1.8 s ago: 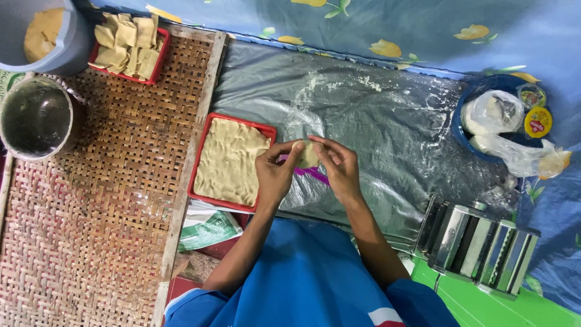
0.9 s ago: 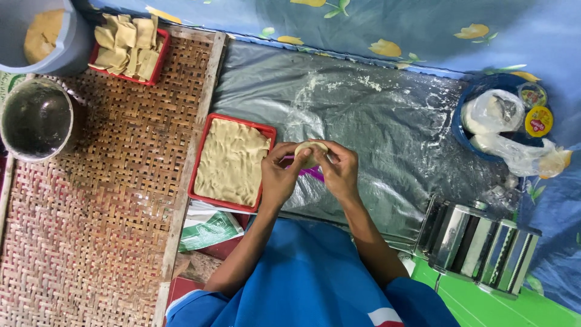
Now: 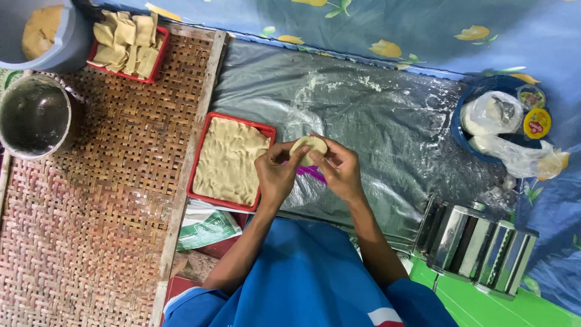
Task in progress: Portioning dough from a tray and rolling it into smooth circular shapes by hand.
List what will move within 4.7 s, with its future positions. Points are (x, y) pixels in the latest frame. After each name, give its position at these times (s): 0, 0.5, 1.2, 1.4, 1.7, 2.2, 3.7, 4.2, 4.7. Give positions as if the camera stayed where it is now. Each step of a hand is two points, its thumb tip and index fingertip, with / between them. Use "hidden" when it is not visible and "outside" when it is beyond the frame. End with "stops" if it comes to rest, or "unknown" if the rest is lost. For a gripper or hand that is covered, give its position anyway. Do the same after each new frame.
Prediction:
round dough piece: (309, 149) (309, 143) (311, 130) (299, 134) (315, 154) (320, 149) (314, 151) (321, 157) (326, 158)
left hand: (310, 148)/(301, 142) (310, 147)/(297, 136) (319, 147)/(307, 131) (304, 140)/(299, 131) (304, 148)/(311, 164) (320, 158)/(316, 148) (309, 142)/(315, 146) (329, 162)/(322, 151) (341, 170)/(330, 154)
right hand: (310, 155)/(312, 136) (308, 157)/(314, 135) (313, 164)/(316, 132) (313, 166)/(311, 139) (311, 149)/(314, 135) (315, 143)/(319, 136) (308, 160)/(317, 141) (312, 171)/(309, 140) (309, 171)/(309, 133)

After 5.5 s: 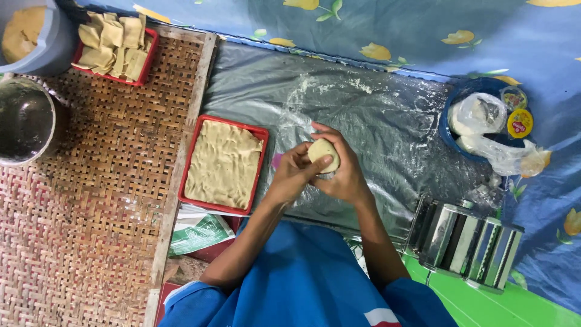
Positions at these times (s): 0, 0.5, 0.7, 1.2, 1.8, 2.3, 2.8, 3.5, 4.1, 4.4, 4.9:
round dough piece: (323, 154) (329, 166) (330, 168) (330, 160) (326, 168) (333, 162) (318, 166) (324, 163) (319, 154) (321, 162) (330, 162)
left hand: (331, 156)/(324, 150) (345, 170)/(339, 164) (345, 171)/(340, 166) (347, 161)/(339, 152) (340, 167)/(337, 160) (340, 170)/(337, 155) (328, 163)/(324, 161) (324, 152)/(328, 156) (331, 159)/(328, 151) (332, 169)/(328, 158) (336, 170)/(330, 156)
right hand: (304, 173)/(314, 139) (311, 176)/(311, 138) (314, 173)/(311, 152) (319, 162)/(319, 144) (310, 179)/(306, 152) (312, 169)/(316, 145) (305, 174)/(305, 135) (303, 171)/(311, 129) (305, 177)/(317, 126) (306, 180)/(304, 147) (311, 172)/(313, 146)

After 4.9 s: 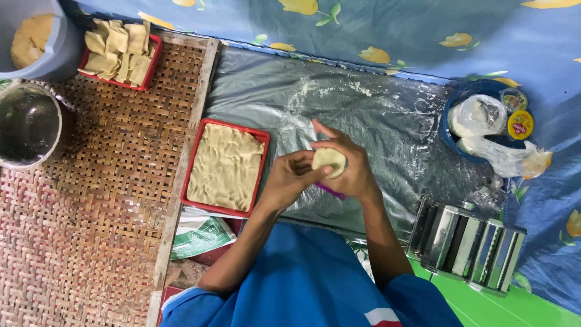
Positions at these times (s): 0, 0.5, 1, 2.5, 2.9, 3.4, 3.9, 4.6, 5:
round dough piece: (329, 163) (330, 161) (319, 165) (301, 148) (311, 158) (306, 148) (257, 109) (238, 69) (233, 69)
left hand: (334, 171)/(328, 157) (325, 156)/(324, 155) (329, 159)/(324, 154) (312, 144)/(302, 135) (325, 159)/(316, 148) (308, 147)/(303, 143) (258, 108)/(250, 103) (233, 81)/(218, 62) (222, 104)/(222, 105)
right hand: (310, 173)/(311, 147) (309, 173)/(311, 145) (301, 174)/(300, 149) (295, 185)/(318, 128) (300, 176)/(305, 140) (292, 160)/(300, 130) (254, 98)/(254, 90) (235, 69)/(230, 51) (252, 70)/(249, 60)

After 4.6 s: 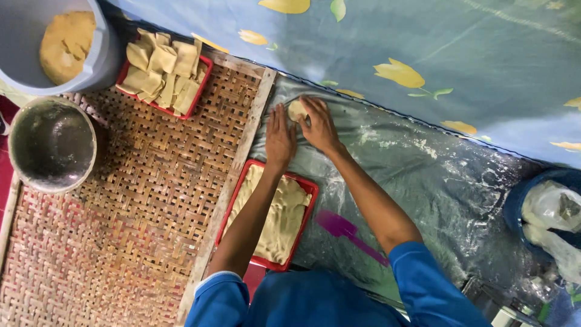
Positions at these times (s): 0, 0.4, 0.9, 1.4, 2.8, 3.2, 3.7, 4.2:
left hand: (294, 127)/(282, 105) (283, 156)/(281, 157) (283, 207)/(285, 193) (285, 207)/(287, 193) (290, 210)/(293, 193) (288, 212)/(286, 191) (287, 185)/(289, 178) (285, 211)/(286, 194)
right hand: (299, 115)/(299, 97) (320, 123)/(319, 112) (291, 206)/(295, 183) (288, 202)/(299, 188) (293, 205)/(291, 202) (310, 202)/(299, 186) (293, 217)/(299, 205) (283, 206)/(283, 191)

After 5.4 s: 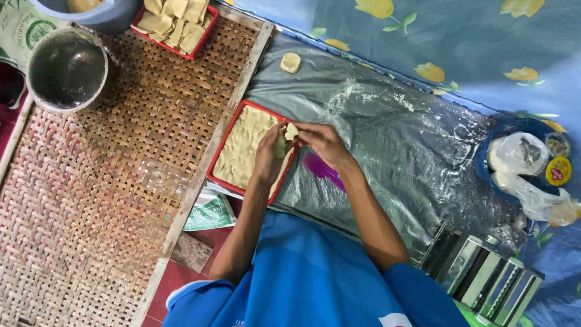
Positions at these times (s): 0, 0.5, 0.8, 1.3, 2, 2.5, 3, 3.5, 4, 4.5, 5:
round dough piece: (291, 133) (303, 140) (300, 142) (320, 150) (304, 147) (296, 145) (308, 132) (297, 128) (310, 139) (316, 149) (326, 158)
left hand: (276, 128)/(285, 120) (302, 135)/(305, 116) (309, 141)/(302, 121) (327, 157)/(322, 137) (284, 144)/(288, 133) (288, 143)/(289, 130) (287, 142)/(286, 130) (304, 132)/(304, 119) (311, 136)/(316, 124) (321, 151)/(323, 133) (336, 161)/(338, 152)
right hand: (299, 134)/(294, 125) (300, 150)/(310, 131) (297, 166)/(309, 128) (311, 158)/(309, 142) (291, 154)/(295, 146) (294, 147)/(295, 146) (307, 130)/(305, 128) (302, 137)/(304, 126) (307, 151)/(315, 131) (313, 162)/(320, 140) (315, 172)/(337, 137)

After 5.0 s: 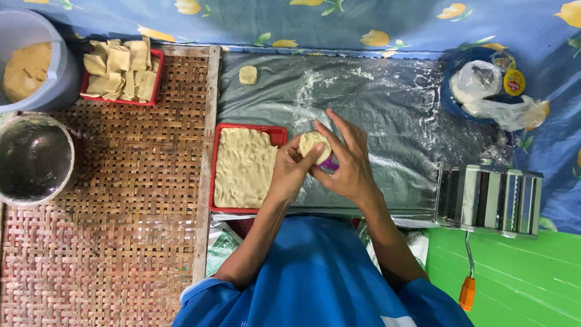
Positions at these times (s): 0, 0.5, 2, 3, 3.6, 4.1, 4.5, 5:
round dough piece: (314, 146) (312, 152) (320, 154) (326, 155) (334, 149) (332, 150) (329, 157) (329, 162)
left hand: (323, 145)/(321, 136) (322, 144)/(320, 144) (325, 156)/(325, 146) (335, 163)/(330, 153) (335, 158)/(329, 151) (334, 146)/(331, 141) (341, 174)/(335, 145) (324, 155)/(329, 154)
right hand: (309, 162)/(317, 122) (306, 168)/(314, 118) (302, 169)/(309, 137) (309, 166)/(308, 133) (311, 146)/(336, 112) (314, 161)/(329, 120) (310, 168)/(313, 139) (309, 175)/(305, 143)

